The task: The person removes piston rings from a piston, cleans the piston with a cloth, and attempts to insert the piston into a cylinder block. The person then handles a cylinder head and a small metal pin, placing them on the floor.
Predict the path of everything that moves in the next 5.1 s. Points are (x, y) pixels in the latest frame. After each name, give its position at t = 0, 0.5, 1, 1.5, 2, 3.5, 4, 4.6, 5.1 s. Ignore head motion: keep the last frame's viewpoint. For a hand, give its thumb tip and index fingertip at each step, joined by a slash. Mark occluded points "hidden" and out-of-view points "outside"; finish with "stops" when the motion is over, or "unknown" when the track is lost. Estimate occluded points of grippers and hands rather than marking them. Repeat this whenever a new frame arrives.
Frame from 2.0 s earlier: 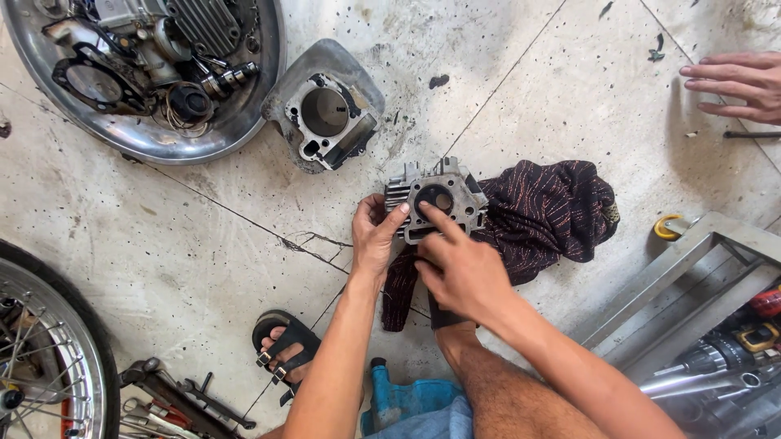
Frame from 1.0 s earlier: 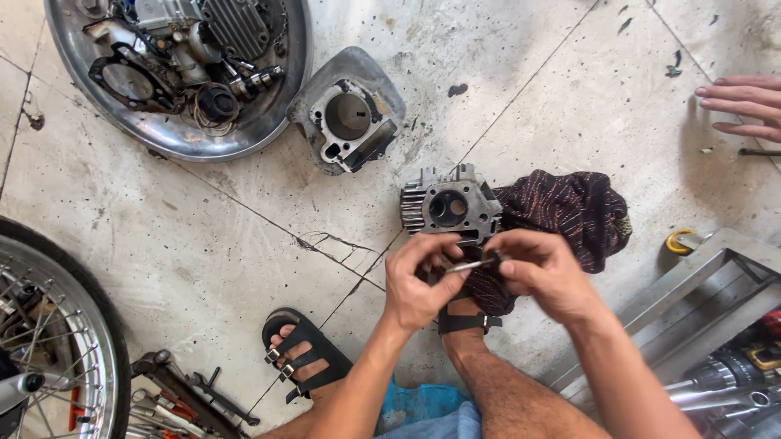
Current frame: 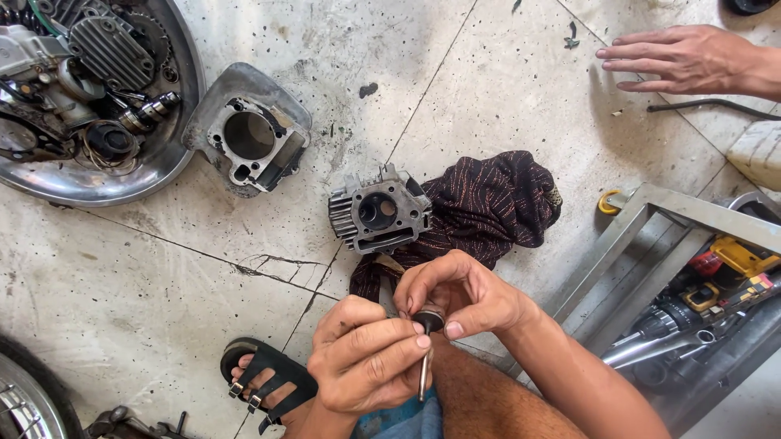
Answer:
metal engine valve with thin stem: (426, 343) (430, 356) (437, 365) (439, 366) (431, 342) (370, 219) stops
left hand: (436, 345)/(431, 340) (442, 364)/(439, 359) (444, 371)/(446, 368) (435, 368)/(454, 374) (428, 336)/(433, 335) (346, 222)/(336, 213) stops
right hand: (450, 334)/(422, 309) (450, 344)/(431, 316) (453, 347)/(433, 329) (454, 347)/(434, 326) (456, 325)/(429, 298) (383, 231)/(380, 214) (377, 232)/(375, 221) (377, 225)/(376, 209) (377, 225)/(378, 208)

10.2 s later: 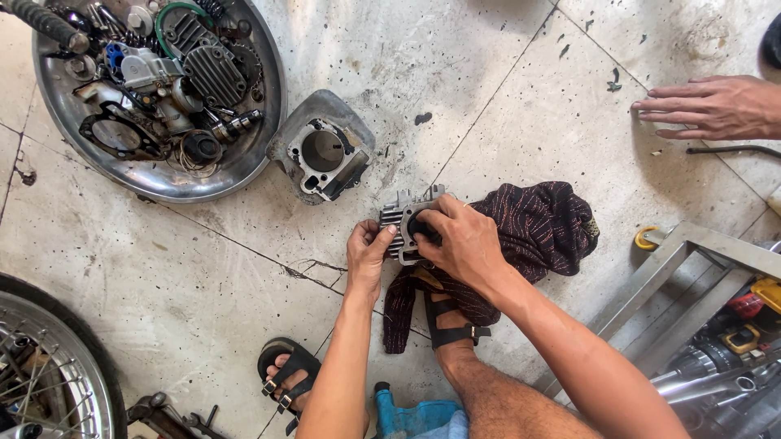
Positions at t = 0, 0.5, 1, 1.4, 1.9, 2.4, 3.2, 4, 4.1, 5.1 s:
finned aluminium cylinder head: (422, 226) (422, 225) (420, 226) (420, 226) (419, 225) (418, 224) (420, 220) (412, 171) (425, 162) (405, 167)
left hand: (392, 226)/(379, 228) (391, 226)/(378, 227) (391, 225)/(376, 226) (391, 225)/(376, 226) (392, 225)/(375, 227) (390, 224)/(374, 225) (390, 219)/(372, 221) (417, 241)/(385, 227) (395, 218)/(360, 204) (403, 188)/(364, 170)
right hand: (422, 235)/(421, 222) (424, 233)/(423, 221) (418, 234)/(414, 217) (417, 233)/(411, 210) (419, 234)/(412, 208) (419, 232)/(412, 210) (415, 273)/(423, 256) (467, 200)/(482, 158) (459, 208)/(473, 153) (421, 210)/(420, 198)

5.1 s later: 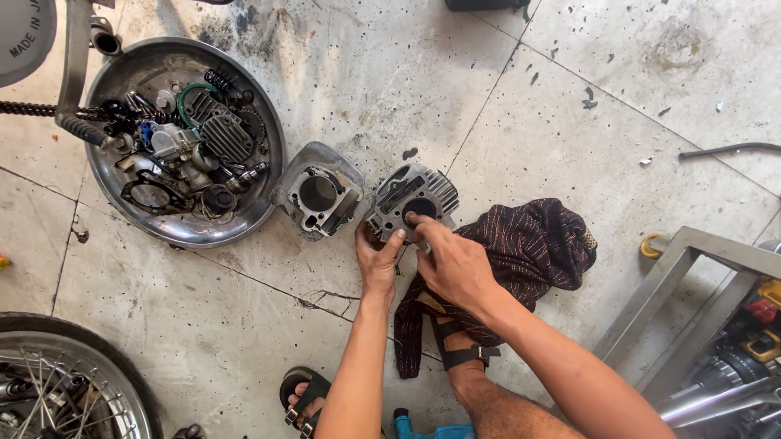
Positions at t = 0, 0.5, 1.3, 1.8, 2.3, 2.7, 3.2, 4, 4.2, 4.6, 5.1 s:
finned aluminium cylinder head: (411, 207) (409, 204) (409, 202) (408, 201) (409, 202) (407, 203) (411, 202) (433, 245) (417, 246) (418, 232) (441, 219)
dark striped cloth: (512, 260) (512, 260) (512, 260) (512, 260) (512, 260) (512, 260) (502, 271) (541, 288) (558, 278) (520, 262) (514, 272)
left hand: (409, 227)/(376, 212) (406, 227)/(375, 216) (408, 227)/(376, 216) (406, 226)/(375, 216) (404, 225)/(371, 216) (402, 223)/(366, 215) (435, 234)/(387, 193) (387, 226)/(413, 208) (377, 233)/(405, 214) (412, 238)/(396, 205) (438, 206)/(398, 180)
right hand: (423, 246)/(419, 235) (419, 223)/(417, 210) (418, 220)/(417, 207) (418, 221)/(417, 208) (422, 261)/(414, 222) (424, 251)/(422, 238) (473, 247)/(486, 215) (551, 263)/(537, 247) (548, 246)/(538, 226) (459, 227)/(463, 184) (519, 229)/(529, 198)

